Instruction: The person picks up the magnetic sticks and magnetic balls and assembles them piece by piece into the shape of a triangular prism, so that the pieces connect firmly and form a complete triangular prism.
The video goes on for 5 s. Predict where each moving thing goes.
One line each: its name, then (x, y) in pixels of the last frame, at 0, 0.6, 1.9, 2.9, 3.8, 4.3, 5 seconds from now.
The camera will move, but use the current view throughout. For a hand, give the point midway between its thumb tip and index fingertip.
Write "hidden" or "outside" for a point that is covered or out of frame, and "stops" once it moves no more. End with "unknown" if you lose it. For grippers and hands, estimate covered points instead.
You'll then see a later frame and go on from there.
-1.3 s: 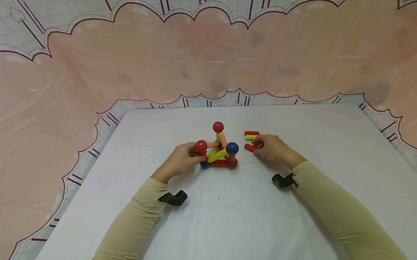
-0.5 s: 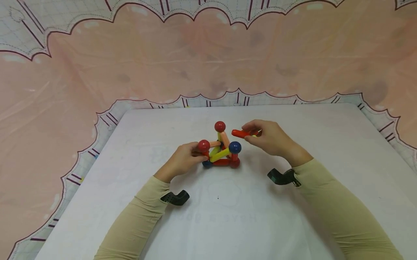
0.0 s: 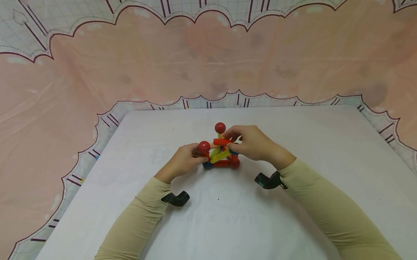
orange-red magnetic stick: (222, 142) (219, 145) (217, 148) (207, 145) stops
left hand: (203, 155) (204, 155) (202, 153) (200, 141) (206, 143) (204, 138) (207, 137)
right hand: (221, 142) (217, 146) (226, 149) (242, 136) (250, 137) stops

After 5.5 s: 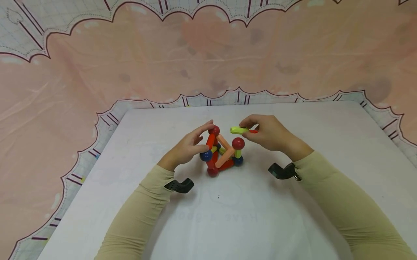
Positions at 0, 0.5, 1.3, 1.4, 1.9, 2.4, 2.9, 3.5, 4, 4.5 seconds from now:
orange-red magnetic stick: (211, 141) (211, 141) (211, 142) (211, 142) (212, 142) (213, 137) (218, 131) stops
lime green magnetic stick: (238, 130) (225, 144) (222, 150) (222, 150) (223, 151) (221, 148) (214, 142) (214, 142) (213, 140) (209, 140)
left hand: (208, 135) (206, 135) (202, 140) (203, 140) (205, 141) (203, 137) (196, 129) (212, 137) (212, 136) (208, 137)
right hand: (237, 132) (222, 145) (219, 151) (219, 151) (219, 152) (226, 146) (226, 146) (247, 134) stops

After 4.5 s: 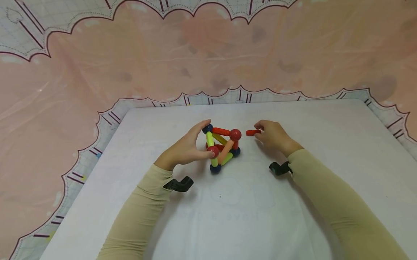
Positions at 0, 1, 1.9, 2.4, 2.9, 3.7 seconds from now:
red magnetic stick: (253, 133) (250, 130) (224, 142) (221, 147) stops
right hand: (250, 132) (248, 131) (223, 142) (218, 148) stops

